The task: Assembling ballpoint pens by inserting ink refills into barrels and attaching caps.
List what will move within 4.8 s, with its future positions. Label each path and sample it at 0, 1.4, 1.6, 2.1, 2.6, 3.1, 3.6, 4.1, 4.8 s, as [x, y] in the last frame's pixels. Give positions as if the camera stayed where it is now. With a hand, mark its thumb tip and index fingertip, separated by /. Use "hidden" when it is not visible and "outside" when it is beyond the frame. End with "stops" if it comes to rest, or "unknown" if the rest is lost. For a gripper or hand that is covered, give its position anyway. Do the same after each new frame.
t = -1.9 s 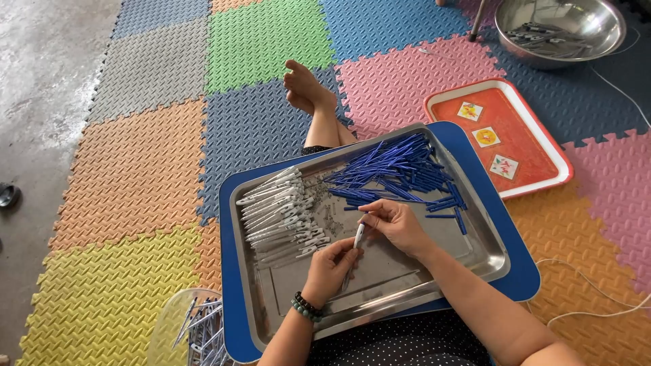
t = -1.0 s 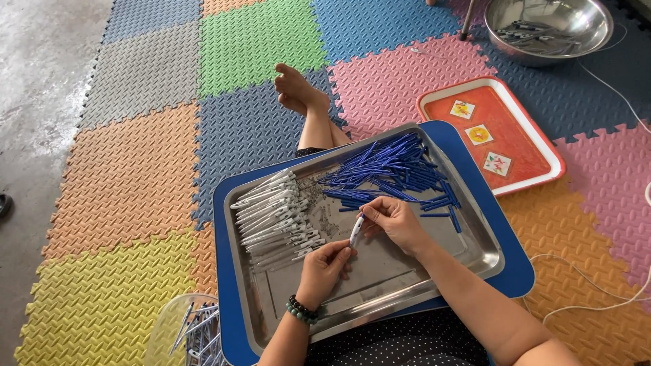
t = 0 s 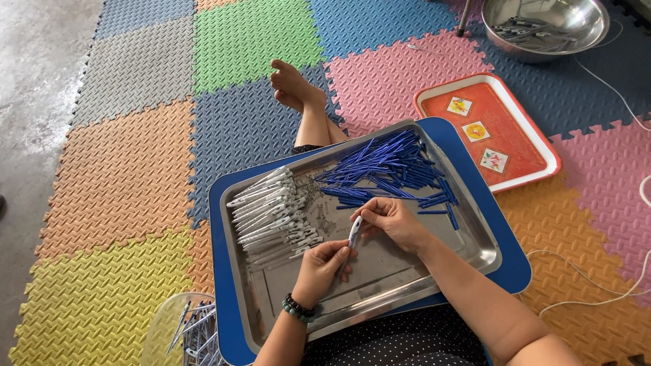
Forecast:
white pen barrel: hidden hidden hidden hidden hidden [354, 249] [351, 248] [344, 245] [340, 244]
left hand: [346, 252]/[352, 244] [169, 343]/[151, 336] [180, 299]/[167, 289] [303, 263]/[304, 253] [300, 262]/[303, 251] [355, 241]/[351, 218] [353, 246]/[349, 225] [344, 240]/[338, 217] [338, 237]/[329, 216]
right hand: [362, 214]/[357, 215] [352, 218]/[349, 213] [359, 214]/[354, 211] [350, 230]/[353, 227] [361, 224]/[356, 217] [364, 207]/[361, 200] [355, 220]/[352, 215] [371, 195]/[369, 193] [381, 190]/[381, 191]

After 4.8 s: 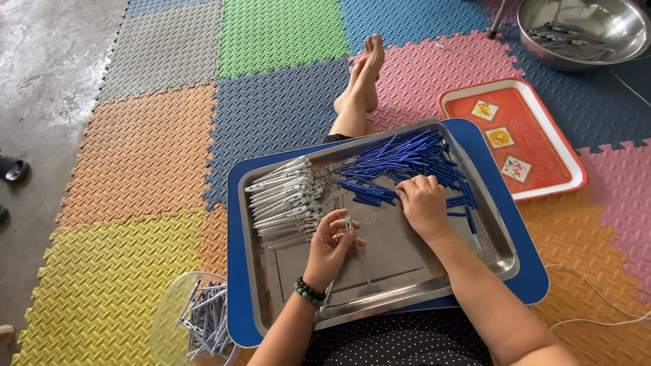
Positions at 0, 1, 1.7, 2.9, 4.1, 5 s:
white pen barrel: [354, 239] [356, 246] [361, 250] [346, 236] [365, 242] [366, 230]
short blue pen cap: hidden [455, 215] [455, 215] [438, 215] [372, 218] [380, 205]
left hand: [352, 232]/[345, 210] [359, 239]/[359, 218] [363, 250]/[368, 228] [345, 232]/[338, 206] [365, 247]/[367, 228] [359, 245]/[364, 235]
right hand: [398, 189]/[398, 190] [392, 193]/[383, 196] [388, 203]/[385, 197] [446, 217]/[447, 212] [374, 212]/[374, 201] [386, 197]/[380, 194]

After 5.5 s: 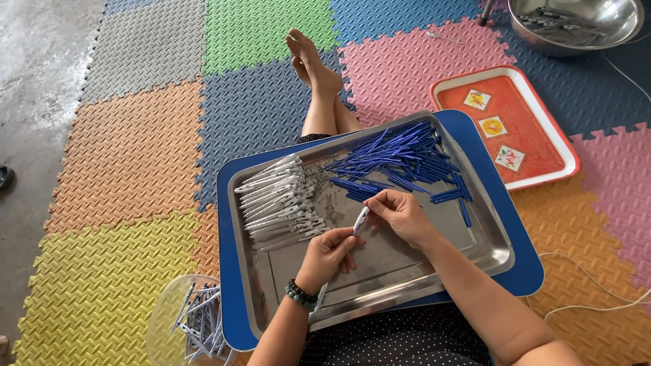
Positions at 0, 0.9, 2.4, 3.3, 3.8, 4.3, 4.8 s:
white pen barrel: [321, 295] [321, 293] [345, 247] [357, 236] [338, 230] [339, 229] [347, 231]
thin blue ink refill: hidden hidden hidden [407, 199] [401, 194] [374, 210] [374, 213]
left hand: [350, 239]/[355, 231] [350, 237]/[355, 232] [336, 268]/[338, 250] [355, 254]/[356, 238] [339, 250]/[340, 225] [338, 243]/[339, 224] [341, 251]/[348, 229]
right hand: [370, 201]/[365, 206] [371, 202]/[364, 205] [398, 219]/[393, 211] [361, 223]/[358, 217] [406, 202]/[410, 197] [398, 209]/[393, 208] [405, 214]/[393, 207]

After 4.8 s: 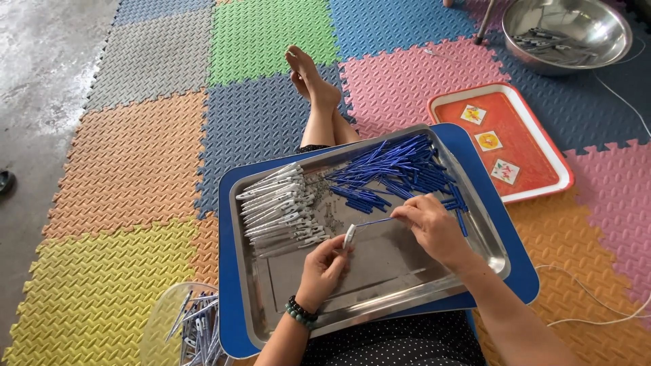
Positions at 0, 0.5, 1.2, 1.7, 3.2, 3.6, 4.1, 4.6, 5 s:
white pen barrel: [348, 240] [353, 243] [343, 252] [344, 253] [355, 256] [360, 259] [361, 262] [365, 248] [367, 242]
short blue pen cap: hidden hidden [406, 209] [400, 215] [373, 226] [369, 221] [367, 223] [376, 213] [377, 216]
left hand: [342, 259]/[349, 238] [348, 260]/[353, 241] [347, 260]/[337, 227] [347, 259]/[337, 226] [359, 261]/[357, 240] [362, 268]/[359, 235] [364, 270]/[360, 245] [361, 264]/[366, 252] [359, 262]/[363, 252]
right hand: [405, 223]/[394, 216] [377, 230]/[359, 213] [413, 223]/[401, 201] [404, 228]/[413, 222] [377, 216]/[372, 216] [366, 232]/[365, 206] [364, 241]/[360, 211] [371, 228]/[373, 198] [378, 214]/[372, 203]

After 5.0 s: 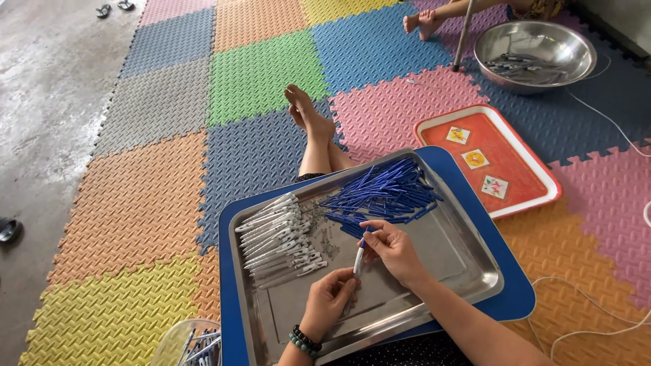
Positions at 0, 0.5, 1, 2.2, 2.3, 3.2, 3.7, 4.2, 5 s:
white pen barrel: [358, 264] [358, 263] [356, 263] [353, 263] [353, 263] [176, 344] hidden hidden hidden
left hand: [352, 285]/[356, 274] [353, 283]/[356, 273] [352, 282]/[355, 272] [348, 281]/[351, 271] [347, 280]/[350, 272] [178, 358]/[175, 356] [265, 288]/[267, 279] [288, 284]/[288, 279] [195, 289]/[181, 288]
right hand: [366, 236]/[360, 226] [367, 238]/[361, 224] [363, 243]/[364, 226] [359, 240]/[359, 247] [358, 240]/[357, 246] [361, 254]/[354, 250] [334, 230]/[336, 229] [346, 266]/[340, 264] [468, 332]/[466, 327]

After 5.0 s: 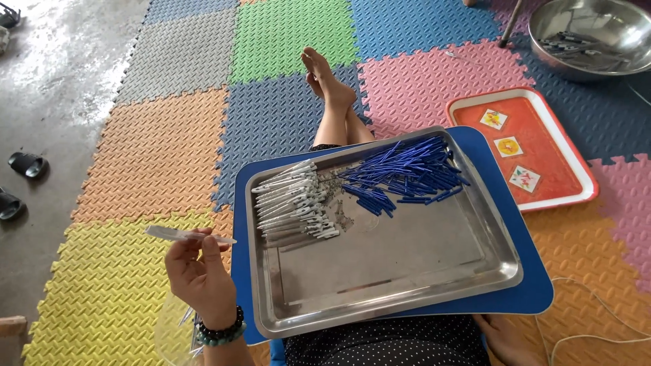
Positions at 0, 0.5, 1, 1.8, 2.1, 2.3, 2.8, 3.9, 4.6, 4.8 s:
white pen barrel: [188, 236] [197, 228] [319, 207] [356, 227] [355, 229] [348, 227] [345, 222] [356, 230] stops
left hand: [210, 240]/[196, 237] [214, 234]/[196, 224] [324, 225]/[322, 208] [353, 249]/[356, 226] [353, 250]/[356, 228] [348, 245]/[349, 222] [345, 243]/[344, 218] [351, 253]/[356, 231] [350, 251]/[352, 223] [351, 253]/[355, 225]
right hand: [475, 313]/[474, 308] [484, 324]/[478, 326] [413, 239]/[405, 234] [362, 204]/[359, 203] [361, 207]/[360, 209] [380, 182]/[378, 182] [386, 185]/[381, 185] [376, 198]/[365, 187] [377, 194]/[378, 173] [372, 197]/[374, 178]

